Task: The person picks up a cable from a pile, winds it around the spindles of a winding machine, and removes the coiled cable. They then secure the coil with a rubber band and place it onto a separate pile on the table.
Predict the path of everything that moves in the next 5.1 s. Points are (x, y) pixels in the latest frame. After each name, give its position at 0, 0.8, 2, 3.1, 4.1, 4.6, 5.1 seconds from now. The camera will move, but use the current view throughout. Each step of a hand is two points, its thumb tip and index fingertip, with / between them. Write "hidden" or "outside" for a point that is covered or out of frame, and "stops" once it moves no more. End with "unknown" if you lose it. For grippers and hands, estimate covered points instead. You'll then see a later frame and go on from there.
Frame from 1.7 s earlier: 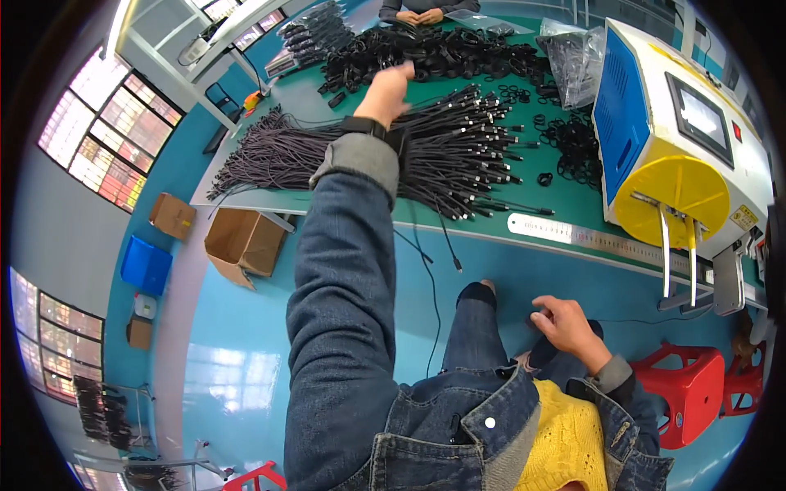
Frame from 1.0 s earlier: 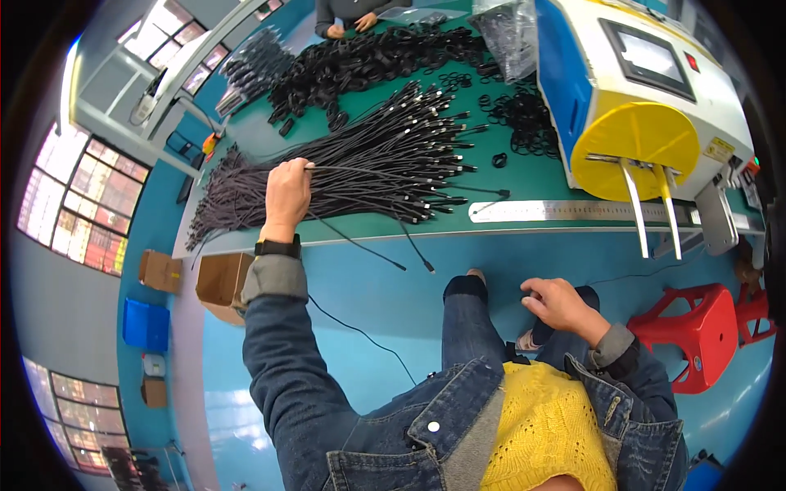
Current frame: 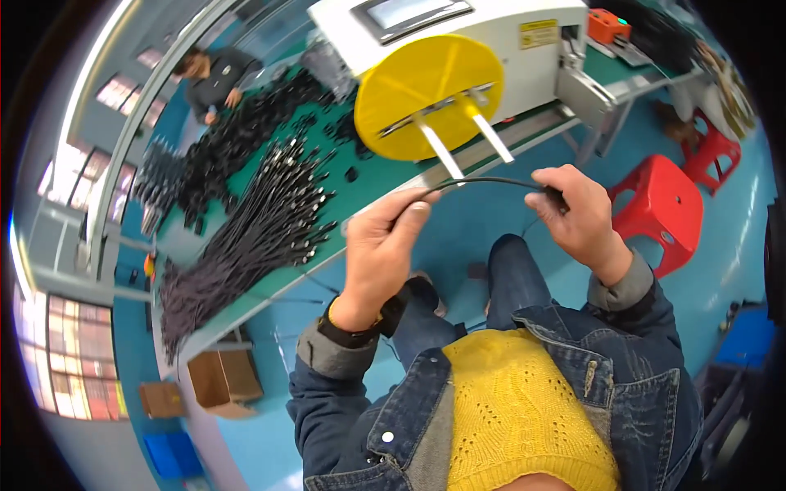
black cable: (454, 182) (440, 108) (471, 143) (474, 141) (502, 155) (474, 238) (454, 303)
left hand: (432, 209)/(436, 191) (427, 133)/(426, 124) (447, 166)/(445, 135) (466, 155)/(437, 111) (496, 174)/(478, 168) (464, 227)/(455, 216) (476, 287)/(476, 288)
right hand: (532, 205)/(532, 186) (489, 116)/(496, 117) (521, 199)/(522, 202) (479, 167)/(486, 93) (493, 166)/(500, 151) (478, 225)/(478, 215) (465, 270)/(460, 260)

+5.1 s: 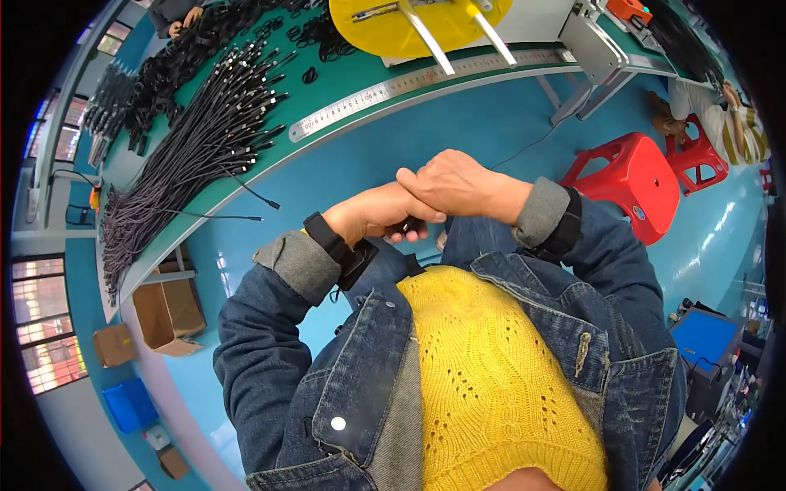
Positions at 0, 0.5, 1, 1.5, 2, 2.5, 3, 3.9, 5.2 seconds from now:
black cable: (409, 225) (398, 196) (319, 204) (288, 83) (294, 79) (297, 75) (295, 73) (312, 154) (268, 186)
black rubber band: (309, 76) (309, 76) (309, 76) (322, 79) (327, 80) (341, 72) (330, 74) (332, 138) (271, 186)
left hand: (438, 208)/(436, 211) (419, 207)/(413, 211) (341, 204)/(339, 207) (312, 80)/(308, 83) (322, 78)/(314, 77) (322, 78)/(313, 75) (319, 70)/(316, 69) (341, 164)/(337, 162) (263, 168)/(281, 161)
right hand: (424, 189)/(420, 177) (402, 190)/(398, 179) (329, 77)/(321, 68) (327, 77)/(331, 81) (329, 77)/(329, 77) (343, 67)/(344, 69) (333, 72)/(334, 74) (337, 145)/(311, 125) (448, 159)/(450, 163)

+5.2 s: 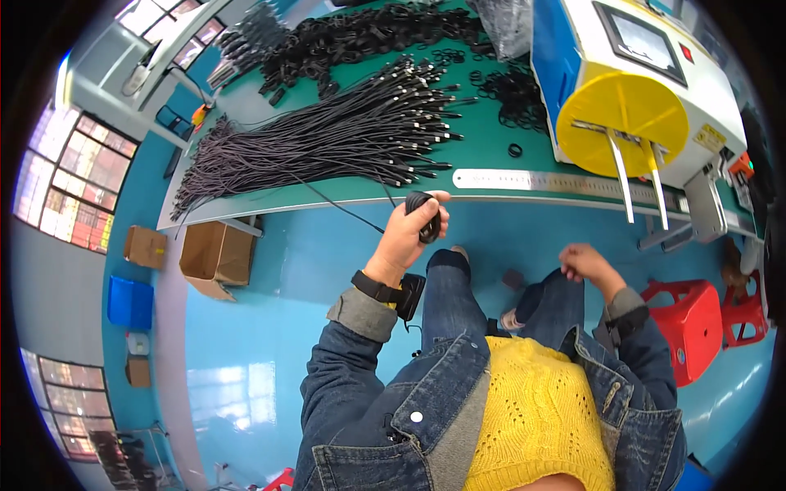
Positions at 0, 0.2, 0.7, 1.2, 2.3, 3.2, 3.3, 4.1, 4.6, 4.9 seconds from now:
black cable: (425, 216) (430, 215) (375, 184) hidden hidden hidden hidden hidden hidden hidden
black cable: hidden hidden hidden hidden (340, 208) (625, 244) (632, 238) (610, 130) (611, 139) (622, 167)
left hand: (431, 200)/(443, 199) (424, 193)/(443, 191) (360, 145)/(374, 163) (331, 102)/(335, 102) (438, 215)/(440, 210) (615, 256)/(615, 249) (621, 250)/(620, 243) (596, 141)/(597, 130) (586, 155)/(593, 139) (593, 177)/(605, 158)
right hand: (560, 256)/(560, 260) (543, 262)/(542, 267) (535, 301)/(536, 305) (536, 299)/(536, 303) (577, 259)/(583, 225) (684, 276)/(702, 261) (683, 269)/(701, 256) (641, 156)/(643, 158) (616, 255)/(615, 255) (598, 277)/(594, 280)

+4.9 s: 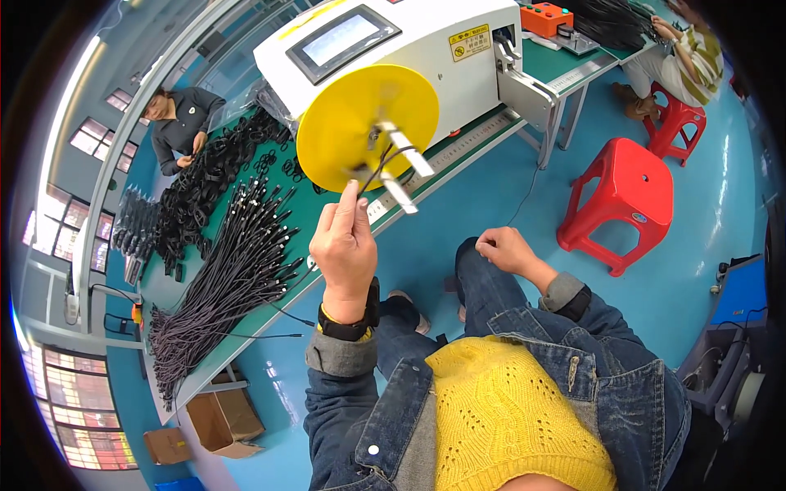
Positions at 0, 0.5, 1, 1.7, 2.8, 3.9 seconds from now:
black cable: (378, 169) (404, 177) (415, 173) (413, 180) (439, 247) (423, 309)
left hand: (362, 201)/(356, 180) (384, 216)/(374, 193) (409, 191)/(393, 161) (401, 202)/(367, 161) (441, 262)/(426, 256) (436, 302)/(443, 315)
right hand: (482, 243)/(483, 247) (477, 239)/(479, 243) (433, 196)/(438, 171) (425, 193)/(416, 111) (452, 252)/(449, 234) (425, 300)/(425, 295)

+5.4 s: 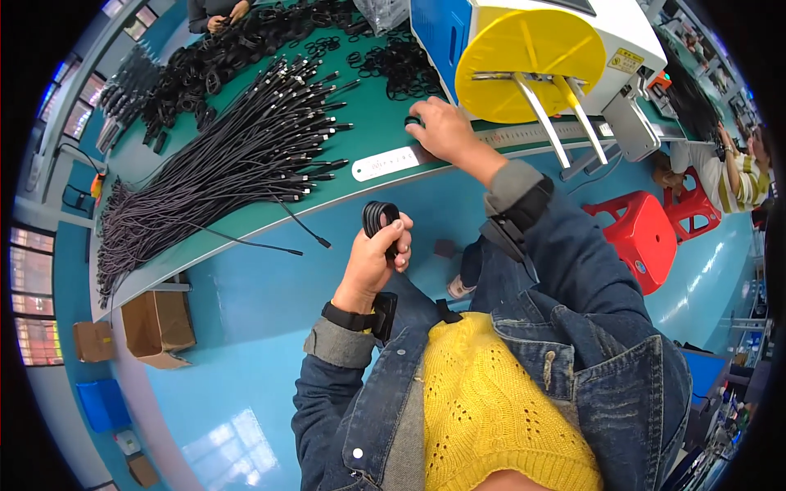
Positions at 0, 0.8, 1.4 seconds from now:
black cable: (382, 225) (361, 114) (347, 109)
black rubber band: (411, 122) (405, 119) (417, 148)
left hand: (399, 221)/(405, 228) (383, 117)/(378, 115) (358, 109)/(347, 95)
right hand: (407, 132)/(408, 120) (398, 112)/(399, 117) (407, 147)/(409, 154)

